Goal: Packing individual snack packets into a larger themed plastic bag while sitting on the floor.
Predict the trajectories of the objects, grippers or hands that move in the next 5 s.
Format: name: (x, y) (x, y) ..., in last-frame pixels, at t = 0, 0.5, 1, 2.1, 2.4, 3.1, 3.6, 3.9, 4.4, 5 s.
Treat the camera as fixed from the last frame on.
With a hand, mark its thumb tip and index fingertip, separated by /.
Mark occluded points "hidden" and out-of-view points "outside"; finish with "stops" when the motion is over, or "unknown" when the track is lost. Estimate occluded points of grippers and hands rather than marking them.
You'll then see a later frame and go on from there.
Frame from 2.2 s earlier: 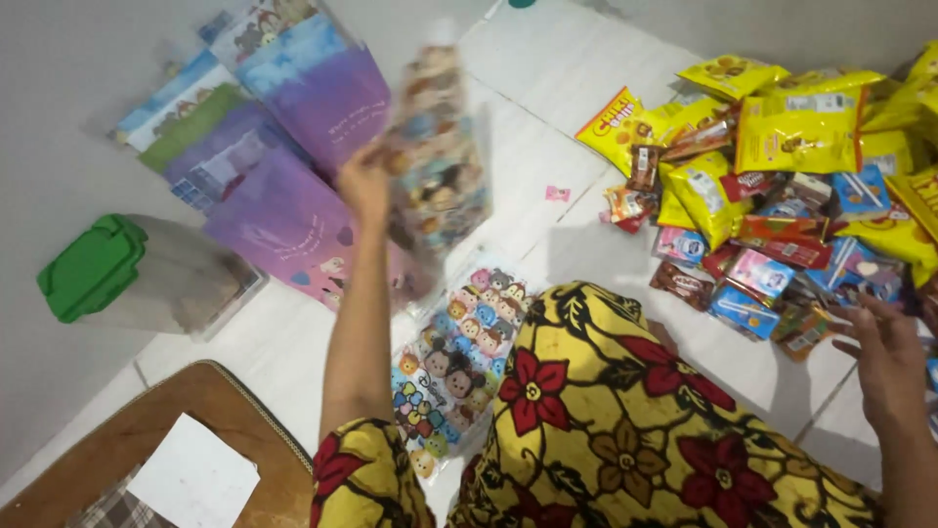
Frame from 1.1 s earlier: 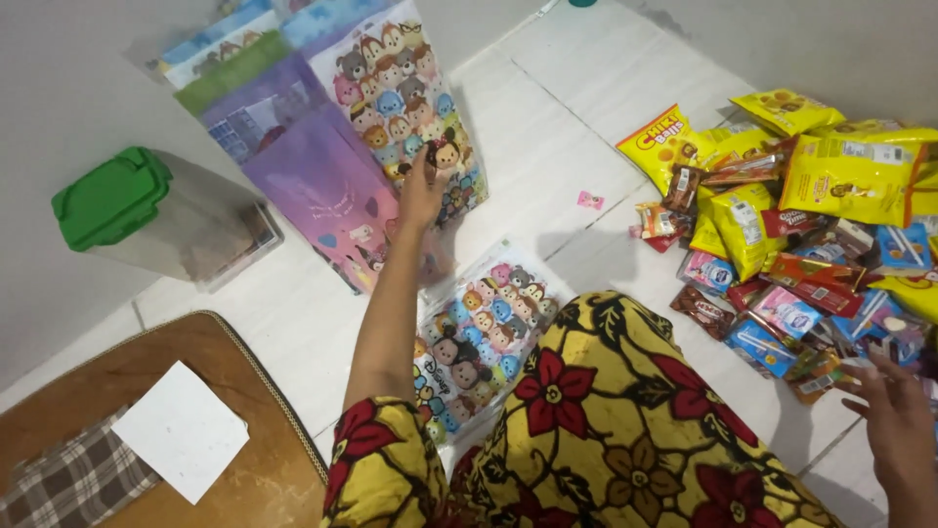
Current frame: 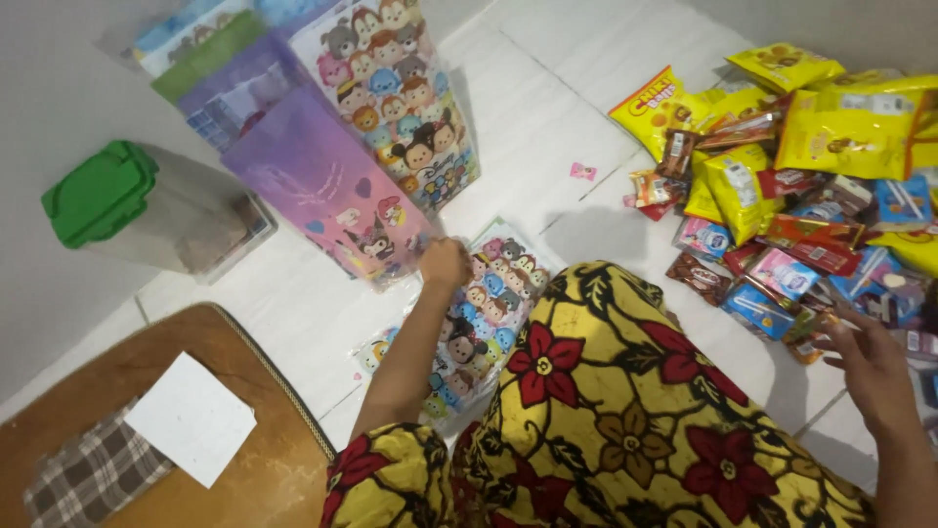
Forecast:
Tsum Tsum plastic bag: (472, 320) (614, 212) outside outside outside (840, 285) (876, 267) (835, 274) (825, 303) (833, 303)
left hand: (458, 269)/(462, 262) (577, 157)/(565, 159) (848, 322)/(934, 339) (806, 297)/(827, 320) (752, 275)/(764, 279) (676, 308)/(714, 291) (765, 375)/(776, 322) (719, 319)/(721, 318) (714, 315)/(726, 312) (752, 313)/(753, 319)
right hand: (829, 323)/(834, 310) (853, 320)/(846, 306) outside outside (904, 334)/(908, 333) (805, 363)/(832, 376) (801, 384)/(798, 378) (798, 376)/(795, 382) (774, 369)/(775, 349) (759, 364)/(763, 347)

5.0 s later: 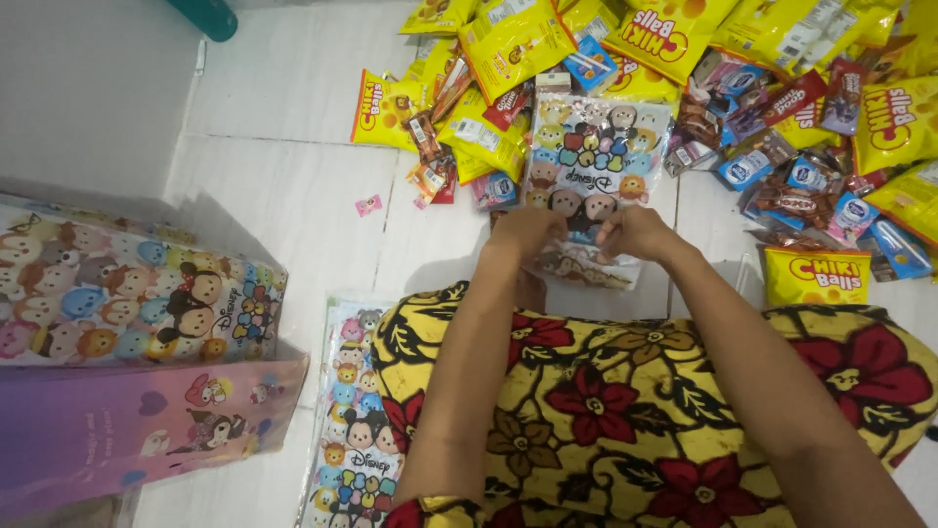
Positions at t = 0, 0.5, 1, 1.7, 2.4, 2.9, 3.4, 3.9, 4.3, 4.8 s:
Tsum Tsum plastic bag: (594, 191) (604, 185) (618, 177) (614, 172) (619, 174) (632, 165) (638, 167) (599, 179) stops
pink milk carton: (494, 189) (494, 189) (494, 189) (508, 188) (532, 182) (604, 227) (593, 230) (566, 239) (560, 251) (562, 249)
left hand: (558, 234)/(564, 236) (539, 266)/(547, 256) (550, 268)/(561, 246) (501, 198)/(493, 169) (543, 168)/(514, 167) (610, 235)/(597, 205) (593, 240)/(589, 214) (541, 233)/(539, 227) (553, 211)/(548, 210) (504, 235)/(489, 219)
right hand: (602, 259)/(597, 242) (597, 240)/(594, 228) (627, 264)/(617, 250) (631, 282)/(615, 250) (631, 281)/(615, 246) (636, 278)/(627, 241) (635, 266)/(612, 233) (634, 250)/(609, 233) (632, 247)/(610, 232) (618, 243)/(599, 232)

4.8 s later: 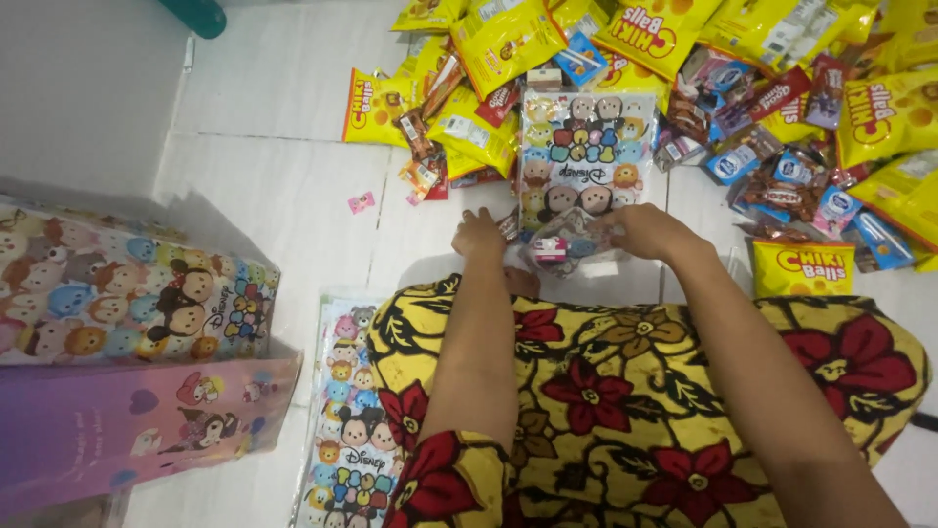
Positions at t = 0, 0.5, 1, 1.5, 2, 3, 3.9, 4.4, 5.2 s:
brown snack packet: (506, 226) (488, 169) (588, 214) (581, 242) (586, 254) hidden hidden hidden hidden
purple snack packet: hidden hidden hidden hidden hidden hidden (573, 176) (591, 206) (601, 229)
left hand: (496, 235)/(480, 219) (474, 165)/(470, 172) (568, 193)/(579, 188) (561, 226)/(567, 228) (509, 200)/(508, 201) (456, 192)/(454, 187) (597, 201)/(574, 192) (604, 222)/(586, 214) (586, 245)/(594, 243)
right hand: (608, 241)/(589, 231) (613, 237)/(595, 221) (624, 239)/(605, 218) (622, 243)/(603, 222) (615, 240)/(597, 231) (572, 273)/(569, 269) (599, 247)/(608, 216) (607, 239)/(619, 212) (612, 241)/(622, 215)

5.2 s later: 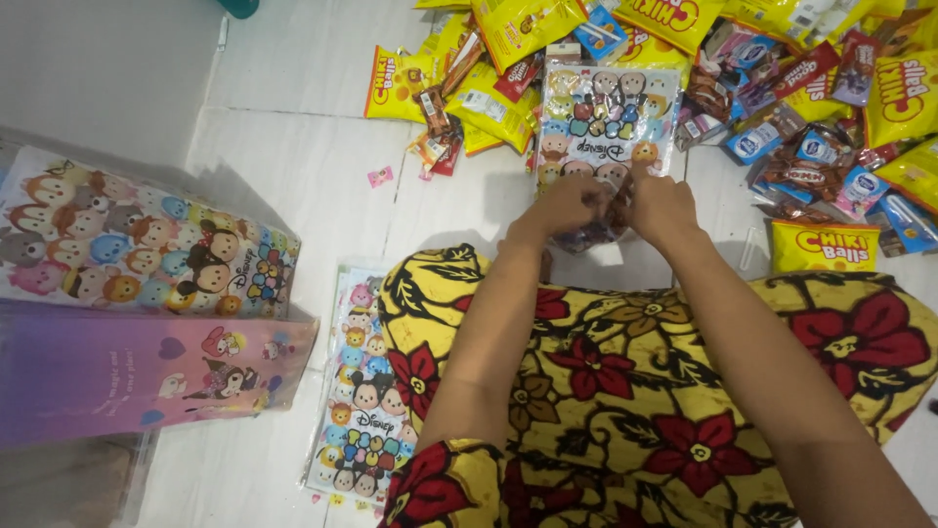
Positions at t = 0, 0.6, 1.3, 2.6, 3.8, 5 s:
orange-red wafer packet: hidden hidden hidden (538, 127) (579, 177) (604, 215)
left hand: (596, 214)/(606, 212) (590, 193)/(605, 200) (499, 172)/(482, 153) (525, 144)/(522, 137) (577, 170)/(572, 163) (603, 190)/(594, 171)
right hand: (623, 211)/(635, 186) (621, 211)/(624, 189) (622, 226)/(615, 223) (590, 243)/(586, 247) (604, 236)/(611, 230) (619, 213)/(619, 209)

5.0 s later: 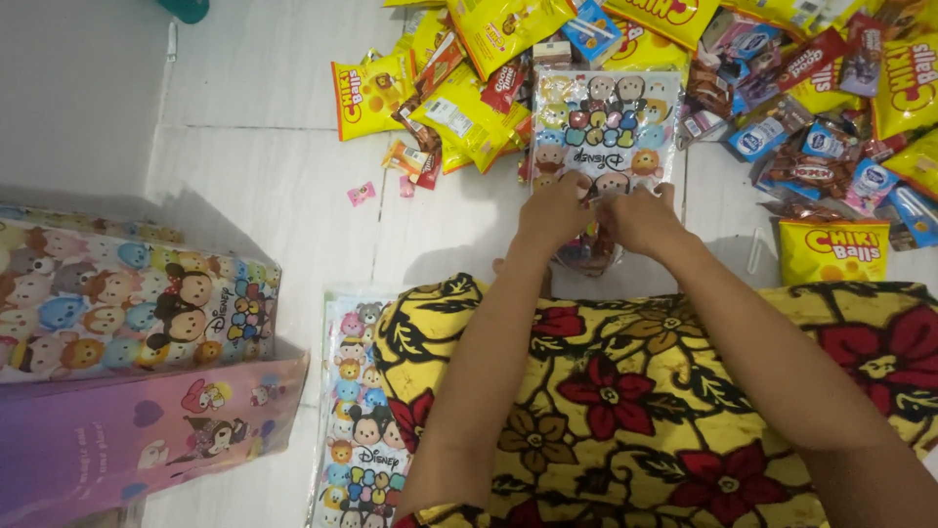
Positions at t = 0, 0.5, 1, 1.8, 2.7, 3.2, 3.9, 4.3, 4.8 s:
orange-red wafer packet: (598, 235) (599, 235) (629, 230) (632, 227) (632, 224) (620, 247) hidden hidden hidden
small pink candy: hidden hidden hidden hidden hidden (667, 233) (648, 259) stops
left hand: (595, 210)/(584, 188) (590, 217)/(582, 193) (591, 218)/(583, 192) (587, 192)/(579, 172) (588, 184)/(587, 170) (609, 219)/(614, 231) (626, 243)/(628, 229) stops
right hand: (613, 230)/(612, 224) (616, 222)/(614, 201) (669, 169)/(662, 158) (714, 99)/(715, 61) (789, 58)/(793, 66) (667, 215)/(687, 225) (652, 244)/(664, 244) stops

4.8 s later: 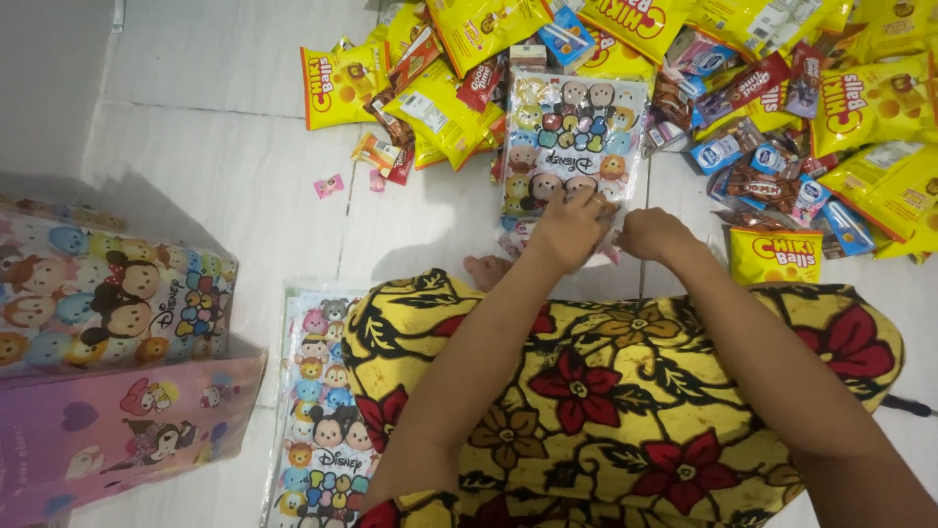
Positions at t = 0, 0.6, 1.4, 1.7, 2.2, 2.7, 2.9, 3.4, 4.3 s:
small pink candy: (613, 252) (611, 191) hidden hidden hidden hidden hidden hidden hidden
gold-tipped snack stick: hidden (628, 195) (597, 196) (593, 188) (589, 186) (594, 189) (592, 189) (592, 189) (608, 201)
left hand: (596, 235)/(601, 228) (571, 212)/(567, 201) (567, 218)/(565, 205) (567, 222)/(566, 213) (566, 213)/(566, 206) (568, 214)/(567, 195) (568, 220)/(571, 197) (543, 200)/(547, 184) (505, 228)/(509, 228)
right hand: (619, 237)/(632, 244) (605, 204)/(617, 206) (597, 223)/(611, 220) (594, 216)/(603, 210) (586, 223)/(583, 209) (587, 227)/(570, 210) (584, 228)/(576, 224) (614, 209)/(597, 196) (609, 234)/(619, 227)

